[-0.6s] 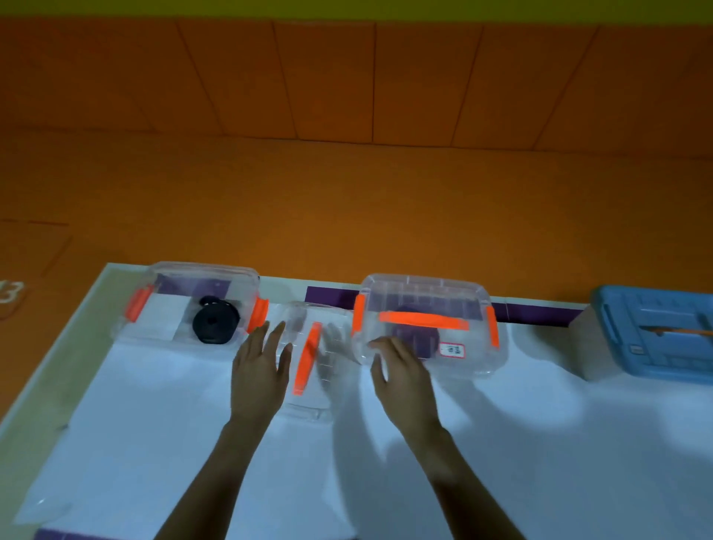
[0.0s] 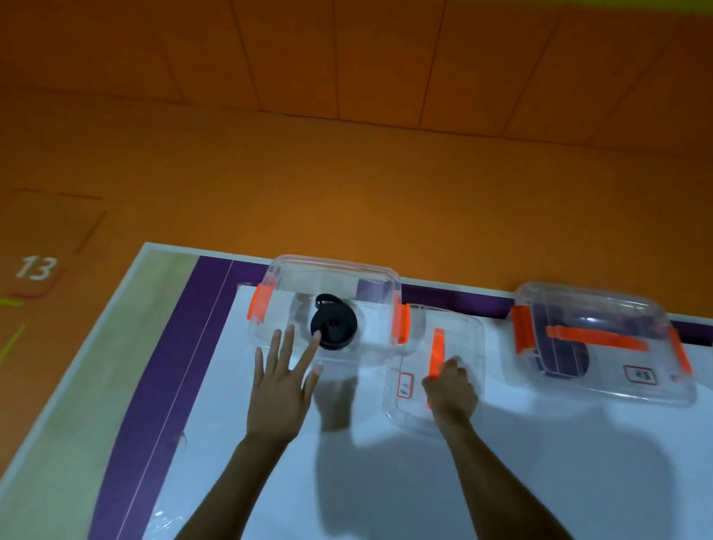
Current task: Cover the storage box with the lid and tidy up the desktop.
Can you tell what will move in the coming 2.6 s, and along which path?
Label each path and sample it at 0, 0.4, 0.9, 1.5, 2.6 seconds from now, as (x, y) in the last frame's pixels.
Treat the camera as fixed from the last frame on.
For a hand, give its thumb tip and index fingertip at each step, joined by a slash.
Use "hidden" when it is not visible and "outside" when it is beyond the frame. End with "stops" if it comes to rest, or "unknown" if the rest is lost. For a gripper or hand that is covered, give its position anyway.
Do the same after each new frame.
clear plastic lid with orange handle: (436, 367) (451, 387) (388, 314) (320, 305) (323, 307)
left hand: (315, 369)/(312, 336) (308, 375)/(307, 339) (274, 348)/(283, 327) (263, 291)/(257, 278) (265, 286)/(258, 279)
right hand: (427, 378)/(457, 362) (446, 397)/(456, 400) (394, 334)/(401, 328) (331, 318)/(327, 301) (390, 302)/(397, 298)

